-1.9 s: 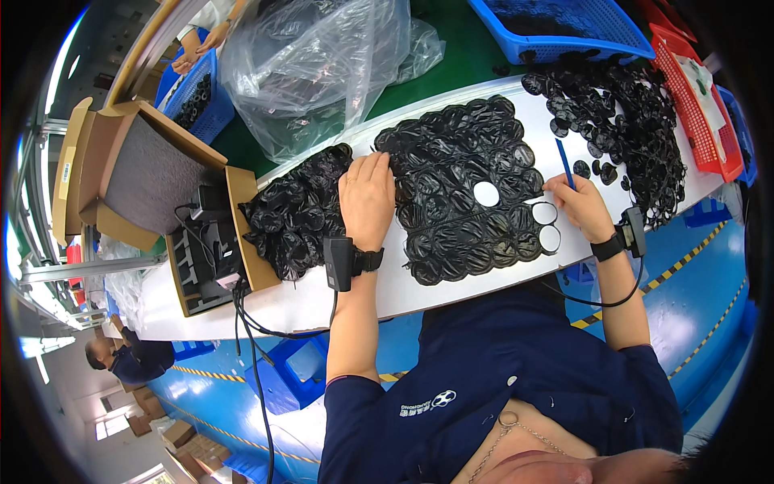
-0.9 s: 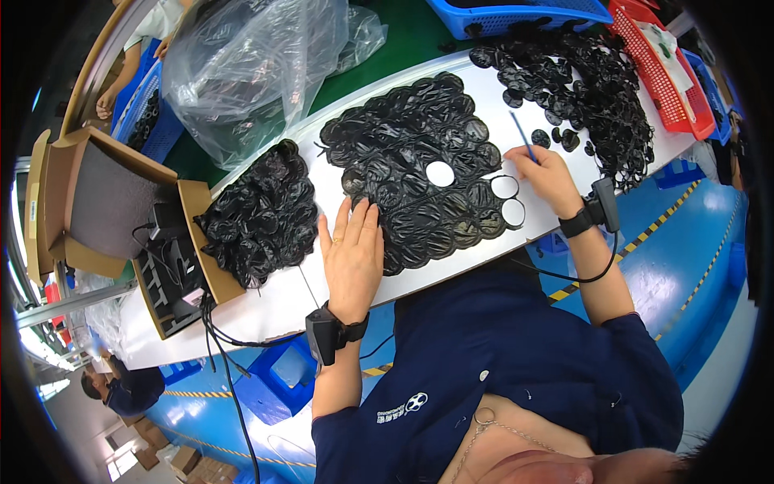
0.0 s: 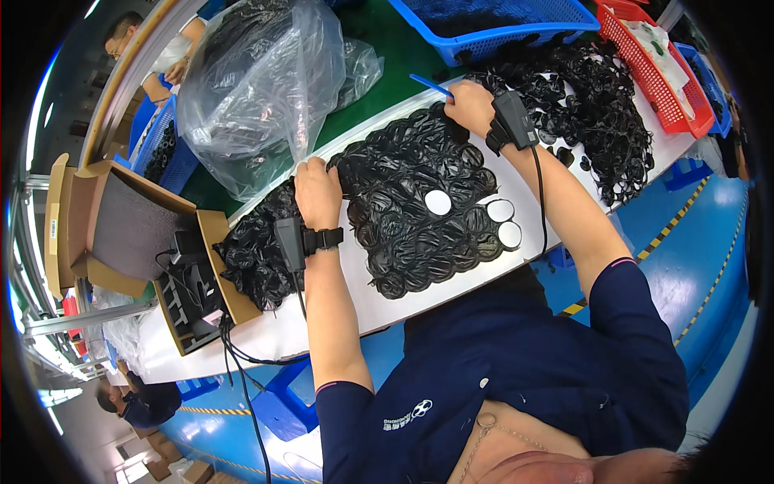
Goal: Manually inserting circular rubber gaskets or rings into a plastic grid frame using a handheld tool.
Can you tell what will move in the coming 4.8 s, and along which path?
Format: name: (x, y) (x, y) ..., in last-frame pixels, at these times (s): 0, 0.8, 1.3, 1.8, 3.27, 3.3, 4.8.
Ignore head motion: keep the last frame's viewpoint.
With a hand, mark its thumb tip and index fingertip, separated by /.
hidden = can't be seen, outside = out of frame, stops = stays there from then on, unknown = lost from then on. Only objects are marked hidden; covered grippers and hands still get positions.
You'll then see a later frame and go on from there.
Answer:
blue hand tool: (434, 87) (437, 88) (487, 87) (555, 168) (576, 164) (563, 167) (532, 158)
left hand: (332, 169)/(320, 165) (325, 163)/(322, 165) (355, 199)/(348, 178) (438, 237)/(442, 213) (468, 209)/(475, 188) (469, 210)/(476, 189) (450, 184)/(453, 162)
right hand: (449, 104)/(453, 99) (452, 101)/(459, 94) (483, 106)/(484, 106) (535, 170)/(518, 178) (547, 142)/(544, 132) (533, 150)/(528, 140) (503, 150)/(494, 145)

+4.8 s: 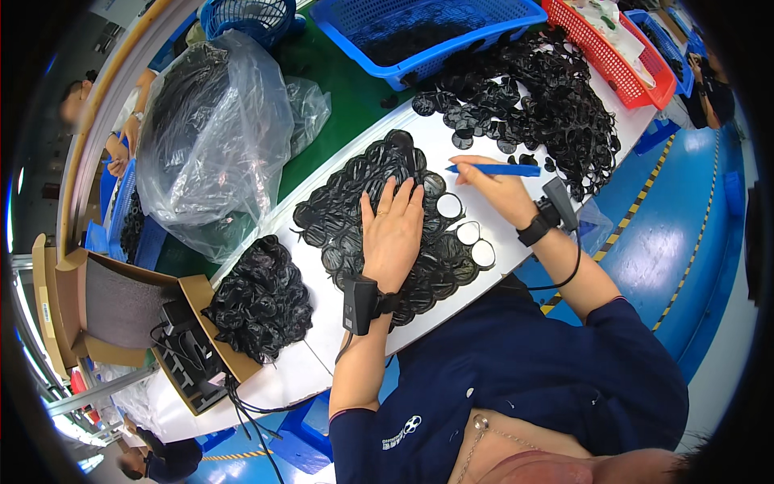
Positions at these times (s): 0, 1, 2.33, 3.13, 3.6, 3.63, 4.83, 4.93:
blue hand tool: (495, 169) (479, 193) (472, 196) (464, 210) (509, 146) (492, 149) (486, 121) (452, 139)
black rubber disc: (433, 185) (433, 185) (430, 185) (430, 183) (462, 140) (462, 140) hidden hidden
left hand: (416, 212)/(416, 189) (420, 219)/(425, 196) (421, 226)/(421, 202) (423, 226)/(424, 201) (362, 205)/(358, 186) (371, 202)/(367, 182) (400, 184)/(394, 159) (402, 182)/(395, 157)
right hand: (464, 168)/(454, 163) (452, 181)/(447, 171) (442, 195)/(434, 186) (440, 199)/(433, 188) (477, 137)/(473, 131) (462, 143)/(458, 137) (449, 121)/(444, 121) (425, 140)/(419, 137)

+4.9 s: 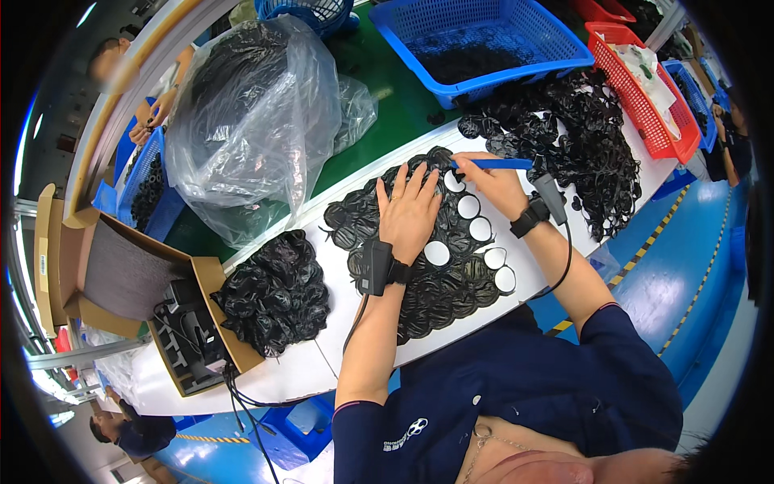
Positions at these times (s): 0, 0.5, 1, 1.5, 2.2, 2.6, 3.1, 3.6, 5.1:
blue hand tool: (492, 163) (551, 150) (511, 157) (520, 148) (560, 140) (556, 143) (585, 147) (482, 164) (464, 167)
right hand: (467, 160)/(461, 156) (530, 132)/(529, 125) (478, 153)/(469, 150) (484, 139)/(478, 132) (535, 123)/(527, 113) (538, 132)/(537, 125) (558, 119)/(558, 110) (451, 164)/(444, 159) (427, 173)/(424, 170)

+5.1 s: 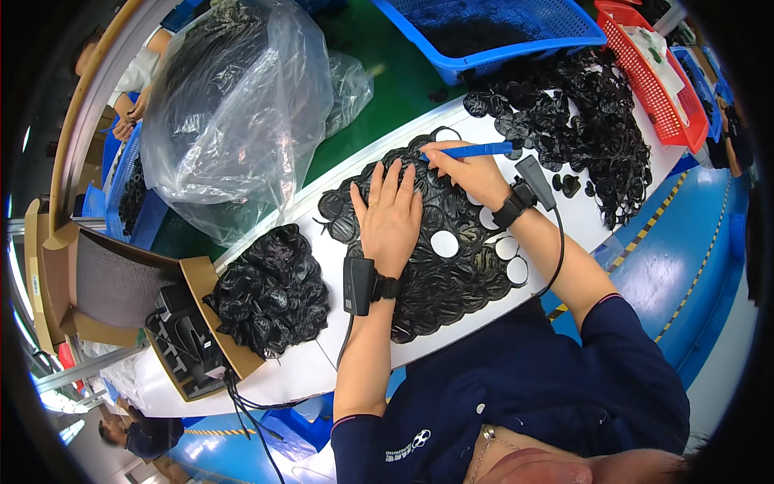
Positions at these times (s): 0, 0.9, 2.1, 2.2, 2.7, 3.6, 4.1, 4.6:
blue hand tool: (469, 150) (557, 130) (574, 141) (568, 160) (495, 205) (514, 235) (508, 249) (541, 256)
left hand: (415, 196)/(410, 170) (418, 194)/(412, 169) (427, 215)/(426, 191) (426, 218)/(424, 194) unknown
right hand: (430, 156)/(425, 153) (528, 111)/(528, 98) (543, 125)/(544, 113) (523, 149)/(517, 142) (460, 206)/(451, 199) (479, 233)/(471, 224) (472, 243)/(468, 230) (506, 246)/(498, 236)

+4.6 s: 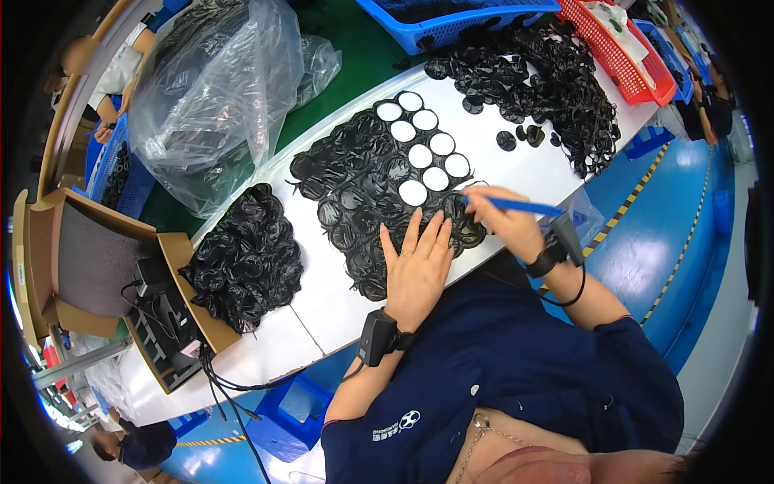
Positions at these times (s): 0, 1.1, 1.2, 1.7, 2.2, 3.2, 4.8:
blue hand tool: (514, 204) (534, 216) (516, 244) (510, 246) (555, 205) (518, 232) (547, 143)
left hand: (447, 249)/(445, 221) (453, 262)/(457, 241) (454, 265)/(458, 244) (454, 266)/(458, 245) (450, 269)/(457, 249) (433, 281)/(438, 263) (420, 256)/(415, 237)
right hand: (477, 196)/(469, 189) (498, 203)/(491, 193) (481, 233)/(475, 222) (474, 243)/(470, 232) (514, 187)/(509, 176) (489, 197)/(487, 187) (511, 129)/(507, 122)

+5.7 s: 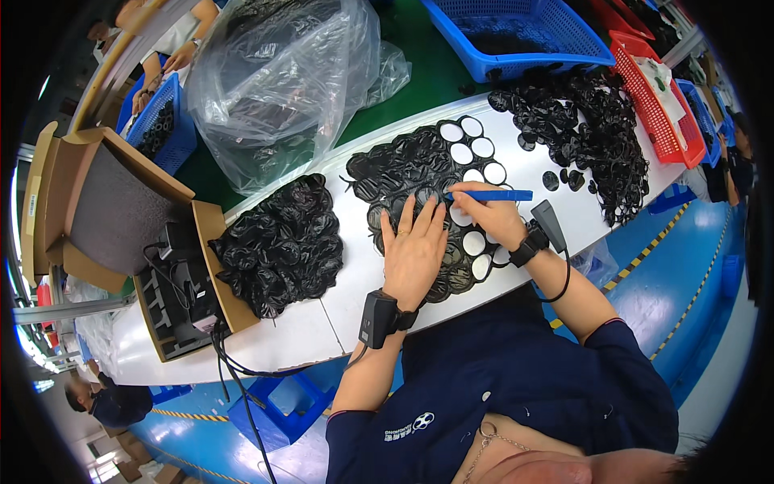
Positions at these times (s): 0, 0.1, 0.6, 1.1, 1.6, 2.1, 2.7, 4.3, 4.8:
blue hand tool: (489, 195) (488, 195) (521, 186) (475, 164) (475, 166) (487, 172) (468, 142) (445, 146) (512, 129)
black rubber disc: hidden hidden (440, 164) (441, 165) (439, 165) (456, 144) hidden hidden hidden
left hand: (443, 233)/(440, 207) (442, 233)/(439, 208) (438, 230)/(436, 210) (432, 200)/(428, 176) (431, 201)/(427, 177) (426, 200)/(425, 177) (403, 186)/(394, 162) (399, 181)/(391, 157) (400, 181)/(391, 156)
right hand: (458, 198)/(450, 192) (457, 198)/(451, 192) (502, 166)/(499, 155) (442, 168)/(437, 163) (443, 169)/(438, 164) (476, 147)/(474, 137) (435, 145)/(430, 143) (411, 154)/(408, 153) (489, 117)/(485, 105)

